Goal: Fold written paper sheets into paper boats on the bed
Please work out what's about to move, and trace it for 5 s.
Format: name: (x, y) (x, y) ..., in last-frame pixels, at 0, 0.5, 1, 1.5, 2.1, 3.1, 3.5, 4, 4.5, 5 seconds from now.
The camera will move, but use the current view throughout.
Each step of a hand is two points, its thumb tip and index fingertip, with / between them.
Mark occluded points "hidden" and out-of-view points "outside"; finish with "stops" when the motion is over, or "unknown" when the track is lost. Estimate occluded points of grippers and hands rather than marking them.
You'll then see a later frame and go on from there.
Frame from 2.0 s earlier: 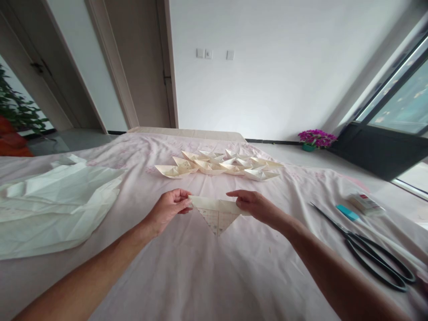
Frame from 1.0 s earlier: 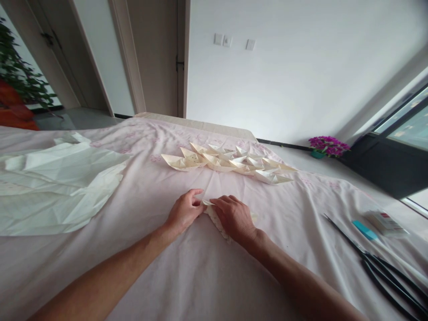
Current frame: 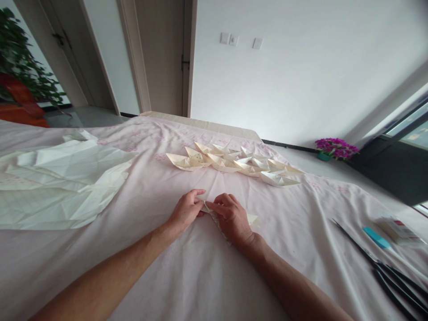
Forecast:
folded written paper sheet: (217, 217) (226, 220) (236, 225) (231, 219) (226, 208) (229, 209) (228, 205) (228, 207) stops
left hand: (205, 202)/(206, 192) (207, 202)/(208, 195) (215, 201)/(216, 194) (213, 197)/(212, 201) (198, 207)/(204, 210) (216, 212)/(224, 211) (232, 225)/(237, 222) (228, 227)/(234, 222) (229, 226)/(229, 226) (222, 224)/(227, 228)
right hand: (214, 208)/(203, 204) (229, 207)/(218, 205) (227, 207)/(226, 210) (241, 210)/(242, 214) (252, 224)/(248, 221) (255, 227)/(245, 212) (245, 224)/(235, 217) (247, 224)/(237, 219) (245, 230)/(237, 229) (242, 233)/(239, 235)

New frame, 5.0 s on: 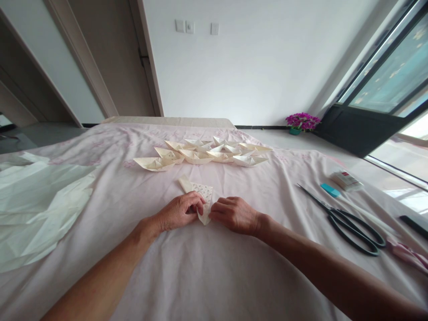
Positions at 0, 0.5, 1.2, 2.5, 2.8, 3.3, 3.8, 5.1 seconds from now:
folded written paper sheet: (202, 197) (201, 194) (200, 193) (202, 197) (203, 196) (193, 202) (201, 203) (201, 204)
left hand: (197, 213)/(201, 216) (197, 215)/(202, 216) (199, 216)/(201, 217) (203, 215)/(204, 214) (204, 215)/(204, 204) (190, 203)/(184, 195) (189, 208)/(205, 197) (205, 205)/(204, 205)
right hand: (215, 217)/(214, 219) (211, 215)/(206, 215) (205, 213)/(206, 213) (215, 224)/(211, 208) (209, 222)/(210, 209) (214, 213)/(210, 201) (211, 205)/(211, 191) (214, 204)/(211, 202)

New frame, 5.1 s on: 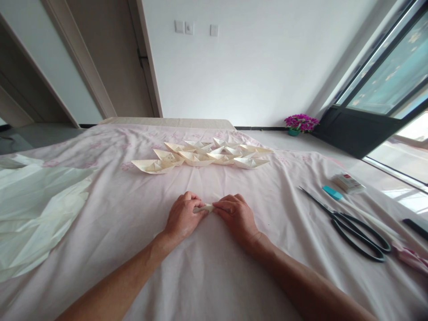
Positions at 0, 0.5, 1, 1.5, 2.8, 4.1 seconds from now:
folded written paper sheet: (202, 209) (201, 209) (202, 212) (202, 213) (205, 212) (184, 226)
left hand: (206, 210)/(205, 210) (207, 210)/(203, 208) (205, 205)/(205, 206) (205, 202)/(204, 206) (206, 202)/(202, 202) (196, 192)/(189, 195)
right hand: (216, 208)/(212, 207) (214, 208)/(212, 209) (216, 206)/(215, 208) (215, 204)/(216, 207) (216, 204)/(216, 202) (208, 213)/(206, 201)

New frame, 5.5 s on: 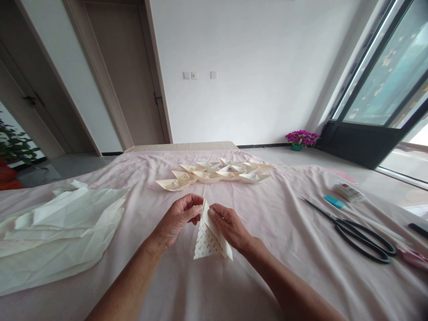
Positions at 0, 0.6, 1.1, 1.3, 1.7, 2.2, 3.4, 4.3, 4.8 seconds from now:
folded written paper sheet: (210, 237) (213, 233) (204, 211) (204, 200) (205, 214) (205, 213) (210, 213) stops
left hand: (204, 207)/(205, 205) (201, 203)/(198, 208) (187, 201)/(184, 202) (183, 200)/(182, 199) (180, 210)/(184, 213) (205, 231)/(209, 218) (208, 228)/(218, 223) (207, 228)/(216, 223) (207, 229)/(213, 228)
right hand: (210, 210)/(211, 222) (210, 212)/(212, 221) (227, 207)/(224, 208) (231, 201)/(226, 202) (220, 231)/(222, 232) (219, 232)/(218, 232) (221, 230)/(219, 228) (219, 232)/(218, 228) (219, 231)/(215, 230)

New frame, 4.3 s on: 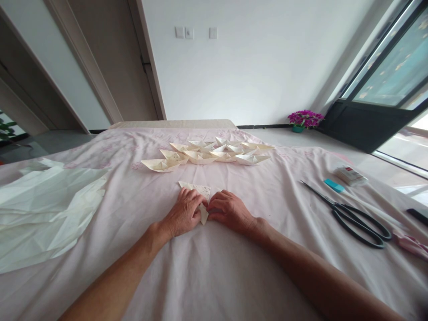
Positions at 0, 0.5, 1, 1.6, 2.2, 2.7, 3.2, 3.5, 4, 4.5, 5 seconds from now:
folded written paper sheet: (202, 196) (201, 195) (201, 194) (200, 193) (199, 201) (199, 198) (182, 201) (189, 193) (196, 191) (197, 189) (199, 188)
left hand: (195, 212)/(206, 207) (195, 214)/(201, 212) (194, 214)/(198, 219) (195, 214)/(199, 216) (203, 213)/(204, 199) (195, 202)/(191, 183) (176, 199)/(166, 206) (181, 198)/(183, 182) (196, 208)/(199, 190) (196, 190)/(194, 187) (201, 191)/(195, 188)
right hand: (208, 216)/(208, 212) (208, 216)/(203, 214) (205, 214)/(203, 216) (203, 219)/(203, 213) (206, 203)/(205, 202) (203, 219)/(209, 201) (201, 199)/(206, 193) (202, 188)/(207, 187) (205, 185)/(209, 183) stops

